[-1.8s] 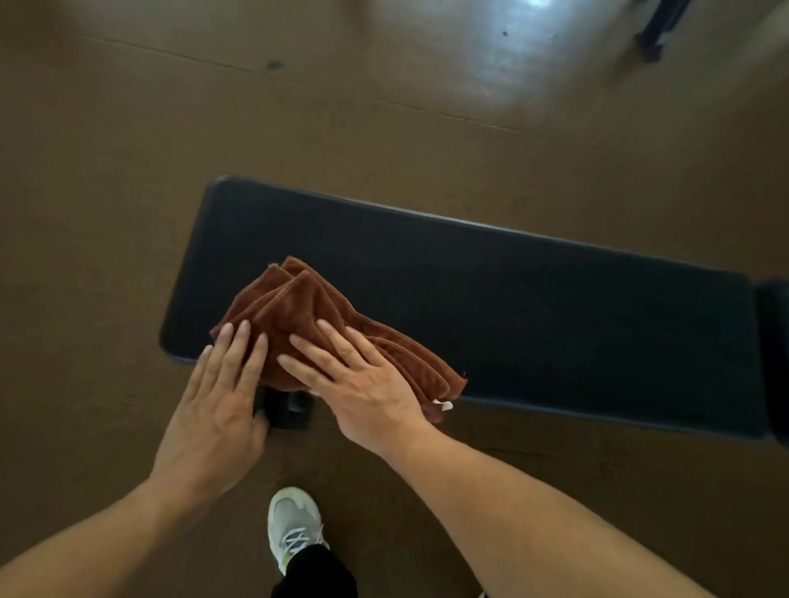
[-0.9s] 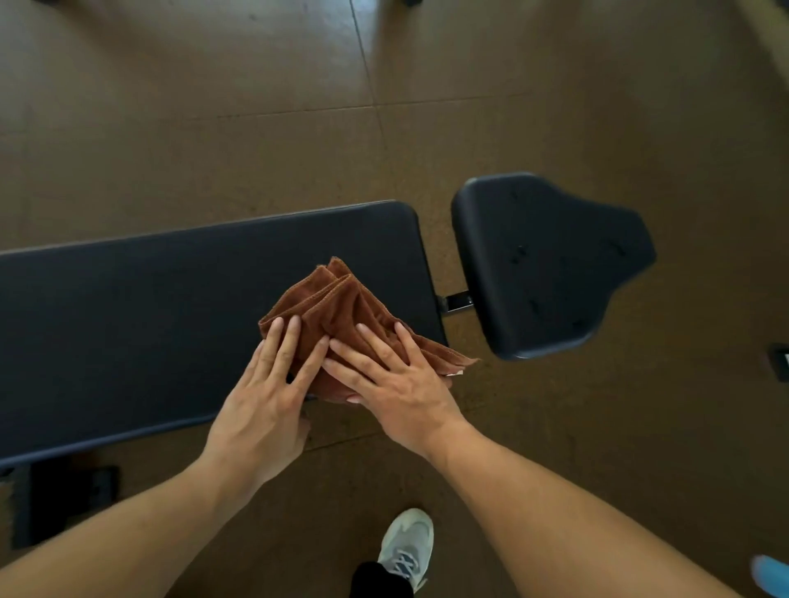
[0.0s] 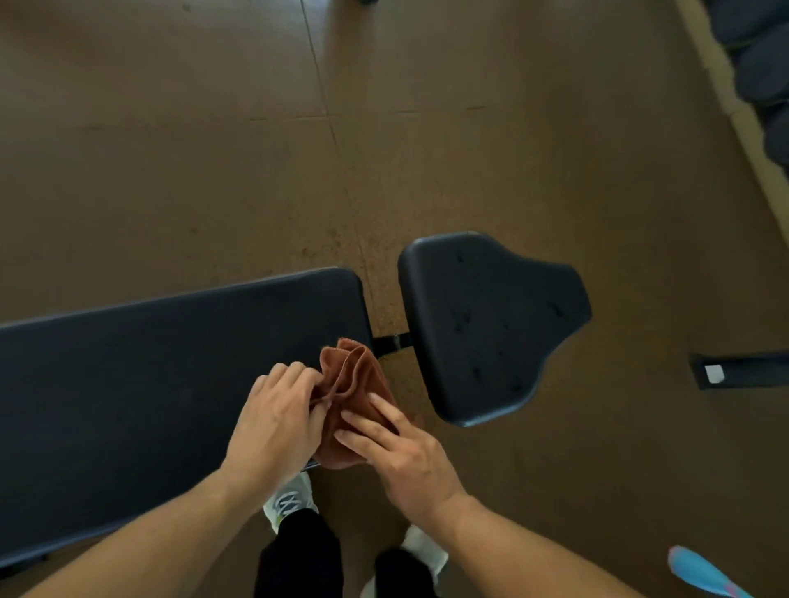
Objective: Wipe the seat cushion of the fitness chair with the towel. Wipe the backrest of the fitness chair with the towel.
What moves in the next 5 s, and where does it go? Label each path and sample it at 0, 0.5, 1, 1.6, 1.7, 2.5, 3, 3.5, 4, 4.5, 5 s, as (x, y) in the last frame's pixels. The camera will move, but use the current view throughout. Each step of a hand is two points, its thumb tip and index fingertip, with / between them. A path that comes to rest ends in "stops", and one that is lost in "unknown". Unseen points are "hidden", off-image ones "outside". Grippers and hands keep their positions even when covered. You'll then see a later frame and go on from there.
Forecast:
brown towel: (353, 397) (500, 337) (515, 303) (497, 279) (497, 279) (471, 361) (468, 300) (461, 293) (478, 375) (555, 284) (495, 337)
left hand: (326, 395)/(323, 391) (487, 324)/(490, 309) (417, 312)/(375, 271) (405, 325)/(385, 295) (404, 326)/(385, 293) (408, 389)/(401, 338) (377, 324)/(349, 287) (359, 320)/(345, 290) (362, 318)/(349, 288) (392, 317)/(346, 290) (460, 368)/(448, 320)
right hand: (372, 453)/(340, 427) (482, 406)/(482, 361) (484, 324)/(490, 282) (458, 216)/(446, 223) (458, 223)/(444, 222) (471, 426)/(451, 391) (431, 298)/(415, 265) (426, 305)/(405, 297) (441, 433)/(430, 422) (544, 280)/(533, 252) (495, 395)/(480, 358)

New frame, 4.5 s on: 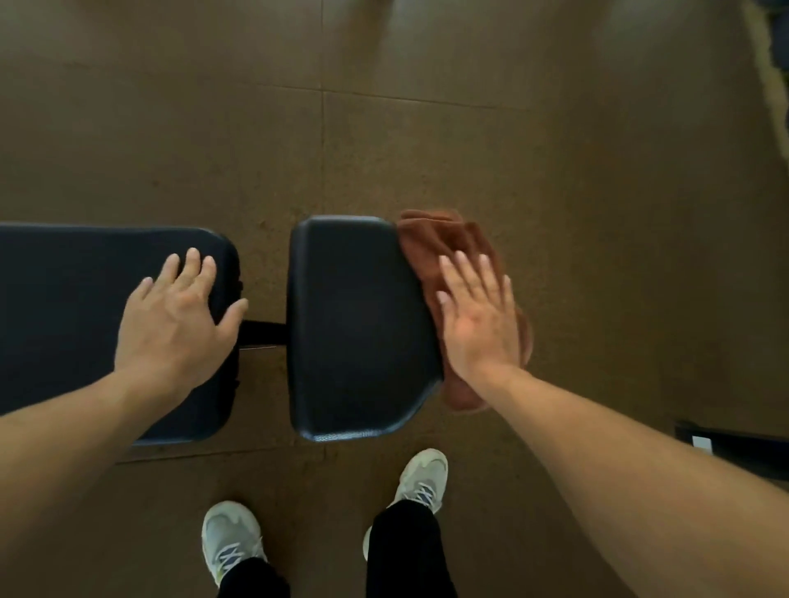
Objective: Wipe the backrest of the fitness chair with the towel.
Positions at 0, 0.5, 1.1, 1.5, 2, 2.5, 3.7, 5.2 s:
brown towel: (464, 298) (377, 346) (449, 304) (457, 381) (428, 381) (384, 272) (339, 351) (338, 355)
left hand: (240, 296)/(202, 257) (317, 372)/(318, 314) (382, 300)/(347, 245) (404, 311)/(352, 245) (381, 335)/(352, 258) (307, 445)/(289, 377) (266, 476)/(284, 447) (252, 450)/(243, 422)
right hand: (447, 290)/(448, 257) (356, 413)/(348, 366) (440, 255)/(437, 243) (502, 354)/(494, 351) (383, 414)/(421, 375) (352, 252)/(360, 210) (263, 364)/(267, 356) (322, 427)/(308, 384)

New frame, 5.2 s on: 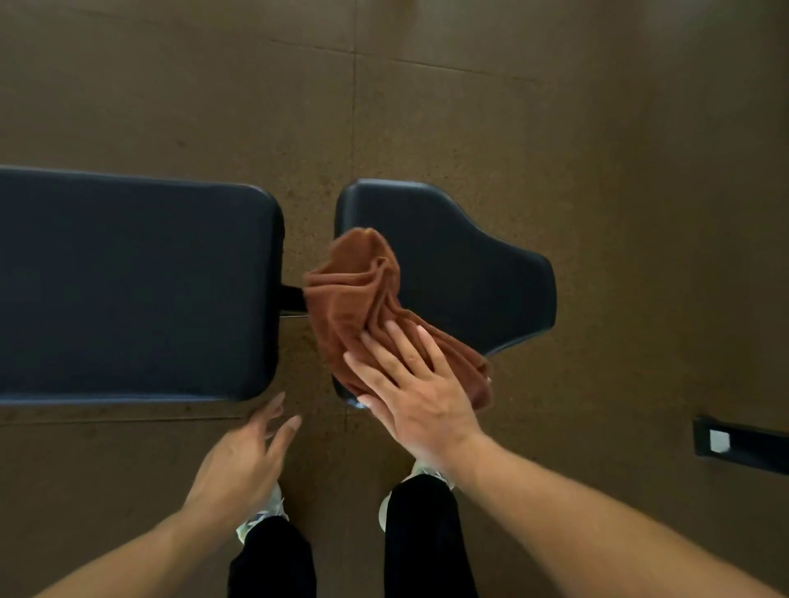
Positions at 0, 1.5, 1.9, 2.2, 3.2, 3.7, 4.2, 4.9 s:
brown towel: (385, 323) (381, 354) (357, 226) (435, 232) (485, 352) (532, 296) (480, 243) (461, 221)
left hand: (296, 412)/(283, 386) (271, 469)/(284, 444) (271, 457)/(292, 425) (351, 381)/(353, 324) (411, 384)/(457, 280) (491, 356)/(455, 215) (491, 347)/(452, 211) (488, 329)/(381, 252)
right hand: (367, 394)/(354, 351) (317, 386)/(317, 351) (323, 213)/(320, 202) (429, 185)/(434, 172) (548, 349)/(546, 347) (560, 238)/(533, 238) (464, 185)/(455, 172) (441, 194)/(433, 164)

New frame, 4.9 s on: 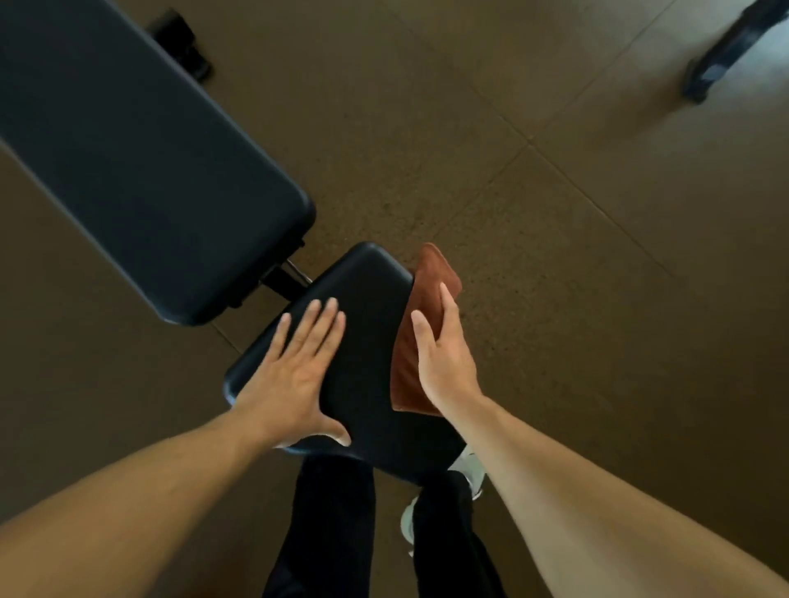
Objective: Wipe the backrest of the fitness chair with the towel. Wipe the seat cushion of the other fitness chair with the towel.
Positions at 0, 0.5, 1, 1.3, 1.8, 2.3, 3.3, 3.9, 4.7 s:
brown towel: (422, 339) (412, 350) (272, 399) (326, 440) (426, 434) (645, 271) outside outside outside
left hand: (358, 438)/(335, 309) (335, 423)/(299, 324) (188, 439)/(173, 411) (222, 422)/(214, 382) (406, 431)/(395, 418) (633, 266)/(656, 235) outside outside outside
right hand: (418, 307)/(444, 279) (378, 384)/(380, 336) (253, 449)/(219, 432) (365, 485)/(309, 469) (448, 443)/(470, 362) (646, 323)/(644, 273) outside outside outside

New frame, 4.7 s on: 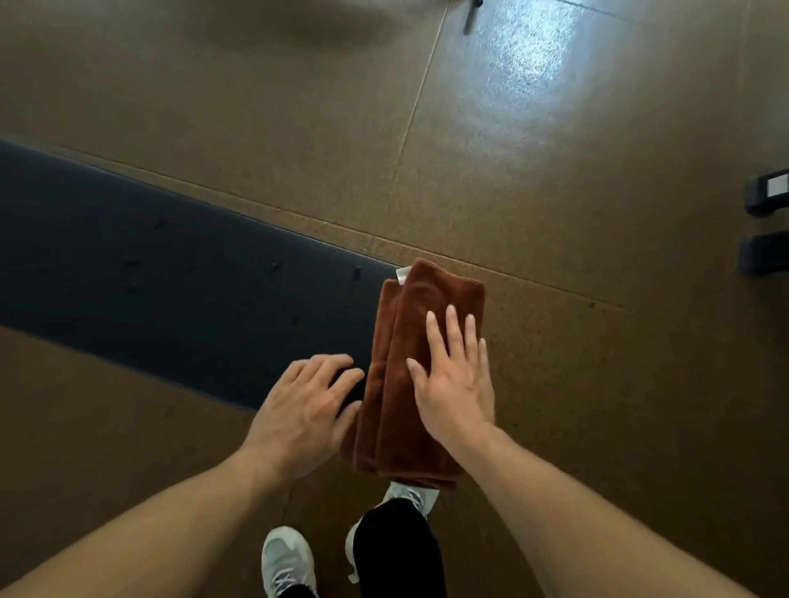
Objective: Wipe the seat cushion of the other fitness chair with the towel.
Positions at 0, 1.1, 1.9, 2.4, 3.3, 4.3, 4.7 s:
brown towel: (419, 370) (324, 338) (440, 372) (286, 331) (431, 350) (83, 242) (250, 279)
left hand: (362, 400)/(356, 373) (256, 352)/(274, 318) (431, 380)/(446, 339) (219, 361)/(247, 318) (313, 337)/(337, 298) (3, 299)/(44, 264) (88, 318)/(121, 279)
right hand: (415, 353)/(437, 308) (295, 365)/(304, 325) (429, 394)/(449, 356) (261, 354)/(264, 320) (440, 332)/(464, 309) (52, 246)/(67, 218) (246, 254)/(276, 234)

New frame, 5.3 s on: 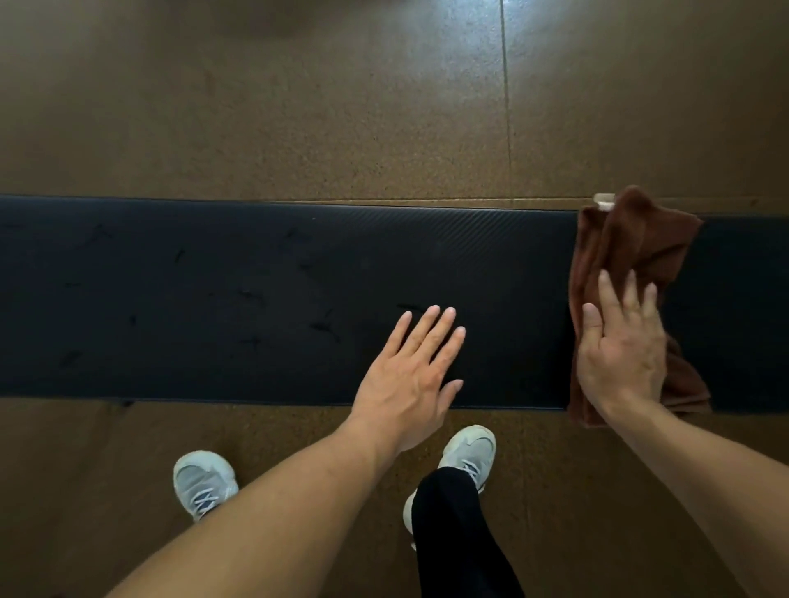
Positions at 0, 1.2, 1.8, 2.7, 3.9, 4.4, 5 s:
brown towel: (631, 306) (460, 278) (326, 258) (280, 307) (216, 343) (254, 312) (47, 271)
left hand: (458, 377)/(457, 325) (253, 322)/(260, 274) (260, 353)/(268, 304) (250, 274)/(218, 233) (148, 226)/(140, 240) (232, 316)/(243, 267) (3, 266)/(5, 216)
right hand: (594, 302)/(611, 273) (458, 251)/(485, 225) (293, 249)/(284, 227) (298, 338)/(330, 299) (242, 355)/(276, 344) (248, 347)/(257, 304) (19, 283)/(41, 242)

